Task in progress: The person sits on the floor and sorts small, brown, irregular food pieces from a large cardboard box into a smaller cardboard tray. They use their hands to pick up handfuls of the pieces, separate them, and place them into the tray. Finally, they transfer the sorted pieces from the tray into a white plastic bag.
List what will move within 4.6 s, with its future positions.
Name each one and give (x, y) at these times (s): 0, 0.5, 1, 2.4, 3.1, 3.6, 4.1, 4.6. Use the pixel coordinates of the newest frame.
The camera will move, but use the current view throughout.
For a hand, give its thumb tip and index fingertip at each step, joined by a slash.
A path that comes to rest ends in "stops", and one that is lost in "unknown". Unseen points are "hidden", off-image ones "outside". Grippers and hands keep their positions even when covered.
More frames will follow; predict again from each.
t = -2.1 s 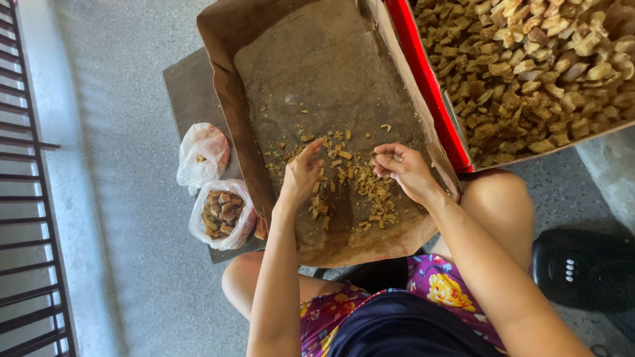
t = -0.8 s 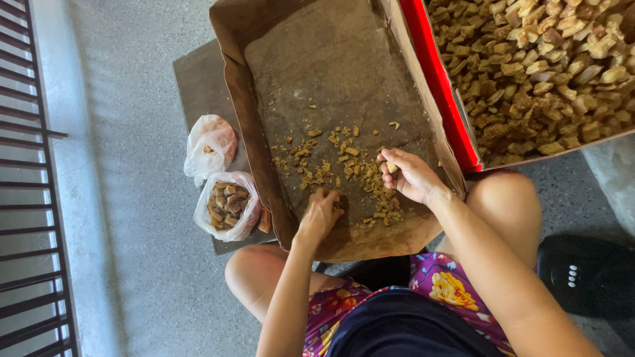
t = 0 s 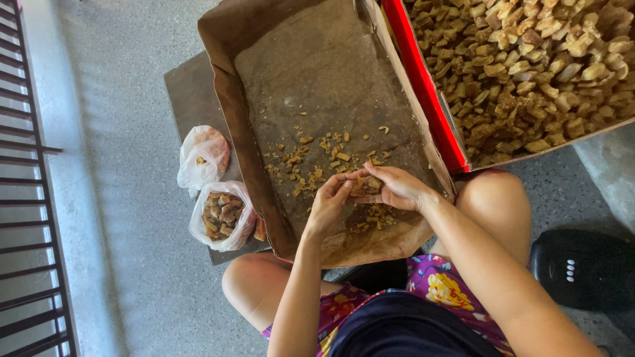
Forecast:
handful of brown food pieces: (369, 184) (375, 176) (375, 174) (394, 161) (411, 154) (407, 155) (401, 156) (401, 157)
left hand: (349, 180)/(357, 176) (365, 189)/(364, 177) (357, 191)/(355, 190) (329, 216)/(326, 209) (364, 223)/(374, 213) (343, 194)/(350, 188) (358, 201)/(361, 189) (336, 201)/(340, 189)
right hand: (370, 161)/(353, 178) (379, 153)/(364, 166) (379, 155)/(364, 167) (398, 146)/(392, 150) (420, 137)/(411, 142) (413, 136)/(405, 141) (411, 136)/(401, 141) (411, 136)/(399, 140)

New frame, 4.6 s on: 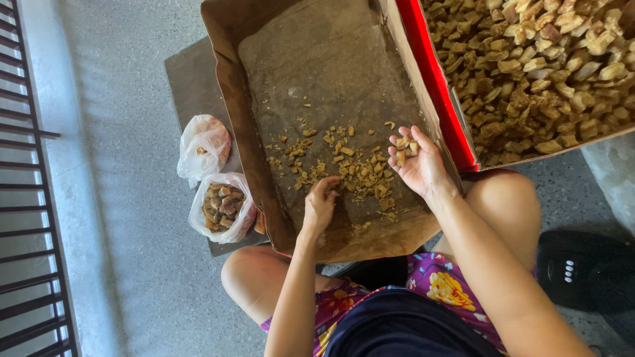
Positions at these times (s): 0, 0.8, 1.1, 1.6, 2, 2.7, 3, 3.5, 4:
handful of brown food pieces: (405, 149) (394, 152) (388, 158) (542, 46) hidden hidden hidden hidden hidden
left hand: (336, 192)/(342, 180) (363, 174)/(365, 169) (370, 158)/(371, 148) (320, 202)/(321, 193) (321, 209)/(321, 200) (352, 190)/(348, 187) (324, 210)/(318, 206) (293, 180)/(276, 161) (334, 186)/(337, 167)
right hand: (416, 128)/(403, 132) (409, 129)/(389, 134) (405, 132)/(379, 139) (554, 6)/(556, 13) unknown

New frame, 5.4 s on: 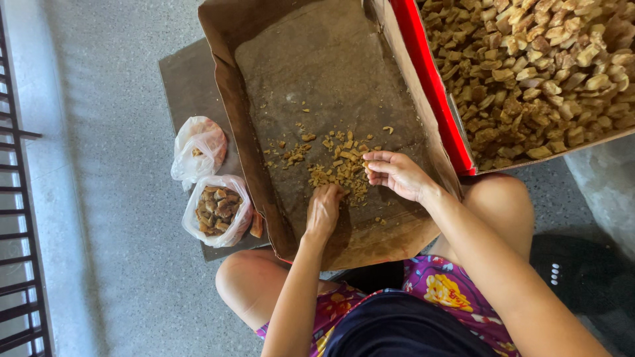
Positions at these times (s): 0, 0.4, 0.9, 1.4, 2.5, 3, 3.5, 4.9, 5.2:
left hand: (341, 194)/(339, 192) (343, 183)/(342, 177) (306, 199)/(303, 188) (276, 168)/(266, 155) (293, 121)/(276, 109) (326, 171)/(318, 151) (332, 186)/(324, 161) (335, 174)/(332, 169) (331, 166)/(332, 158)
right hand: (373, 163)/(366, 161) (375, 158)/(364, 161) (426, 123)/(419, 117) (477, 49)/(474, 43) (384, 115)/(385, 104) (376, 127)/(377, 112) (359, 166)/(353, 155) (374, 167)/(372, 163) (371, 160)/(368, 155)

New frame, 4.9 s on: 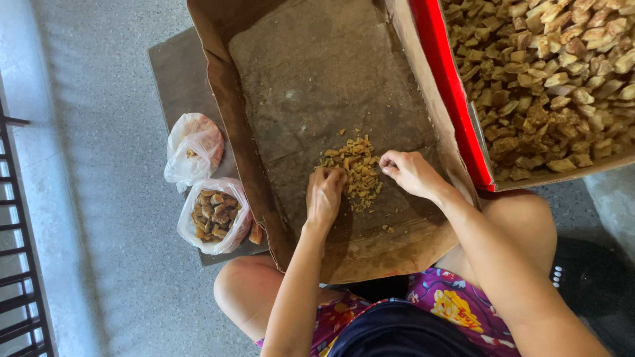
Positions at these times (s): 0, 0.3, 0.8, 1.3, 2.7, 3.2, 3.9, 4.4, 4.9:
left hand: (343, 177)/(339, 172) (339, 169)/(340, 159) (360, 164)/(358, 160) (317, 194)/(312, 187) (340, 169)/(328, 150) (311, 179)/(321, 156) (348, 193)/(345, 183) (347, 183)/(345, 175) (336, 185)/(337, 178)
right hand: (385, 171)/(384, 167) (384, 164)/(380, 158) (375, 163)/(369, 150) (533, 88)/(547, 75) (383, 160)/(379, 145) (387, 152)/(381, 143) (382, 165)/(385, 153) (362, 181)/(354, 174) (368, 166)/(365, 159)

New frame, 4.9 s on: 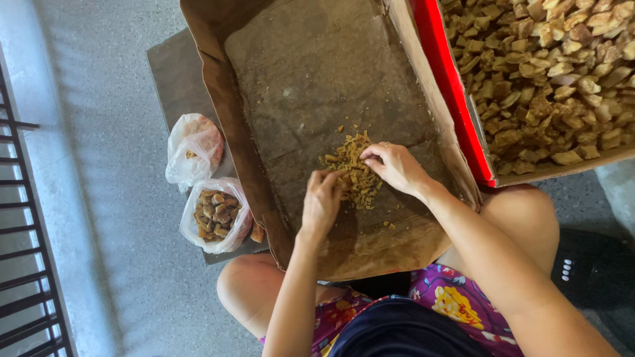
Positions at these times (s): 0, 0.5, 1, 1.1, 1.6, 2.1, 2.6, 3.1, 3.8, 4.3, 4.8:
pile of small brown food crumbs: (354, 170) (354, 170) (354, 170) (368, 169) (354, 177) (350, 181) (350, 177) stops
left hand: (337, 182)/(337, 175) (357, 164)/(355, 152) (361, 170)/(362, 148) (349, 173)/(348, 149) (335, 193)/(317, 166) (309, 175)/(307, 167) (359, 202)/(355, 199) (359, 205)/(361, 196) (338, 249)/(331, 253) (317, 179)/(313, 171) (187, 171)/(131, 171)
right hand: (369, 163)/(365, 156) (379, 150)/(374, 143) (497, 95)/(500, 83) (488, 98)/(484, 92) (376, 142)/(361, 129) (352, 144)/(341, 136) (384, 189)/(386, 184) (386, 195)/(387, 193) (391, 235)/(401, 233) (408, 159)/(399, 136) (380, 170)/(369, 126)

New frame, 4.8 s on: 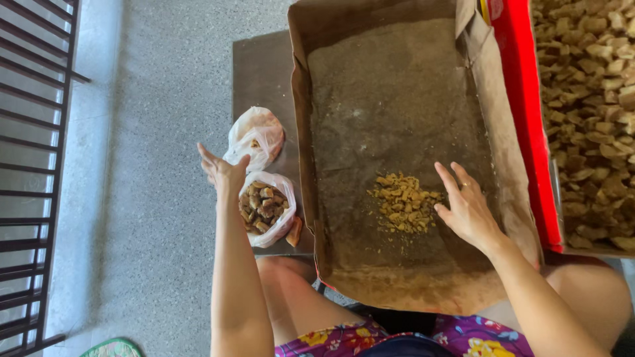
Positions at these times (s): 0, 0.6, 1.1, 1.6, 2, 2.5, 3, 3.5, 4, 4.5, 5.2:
white plastic bag of small crumbs: (255, 139) (242, 121) (376, 112) (399, 136) (409, 138) (426, 146) (426, 147) (427, 147) (420, 151) stops
pile of small brown food crumbs: (405, 202) (405, 202) (405, 202) (405, 202) (405, 202) (420, 205) (414, 208) (404, 158) hidden hidden hidden
round golden food chunk: hidden hidden hidden hidden hidden hidden hidden hidden hidden (414, 163) (368, 181)
left hand: (248, 156)/(200, 141) (223, 96)/(225, 91) (357, 103)/(347, 73) (351, 129)/(349, 119) (370, 148)/(379, 131) (381, 177)/(397, 133) (389, 183)/(399, 141) (388, 183)/(395, 132) (386, 183)/(391, 135) (405, 181)/(407, 146) (356, 184)/(379, 176)
right hand: (437, 205)/(440, 162) (378, 155)/(374, 123) (386, 72)/(376, 58) (453, 111)/(449, 105) (444, 149)/(452, 138) (378, 223)/(377, 195) (397, 217)/(393, 202) (394, 131)/(393, 135) (410, 167)/(405, 165) (424, 166)/(414, 166) (440, 221)/(440, 205)

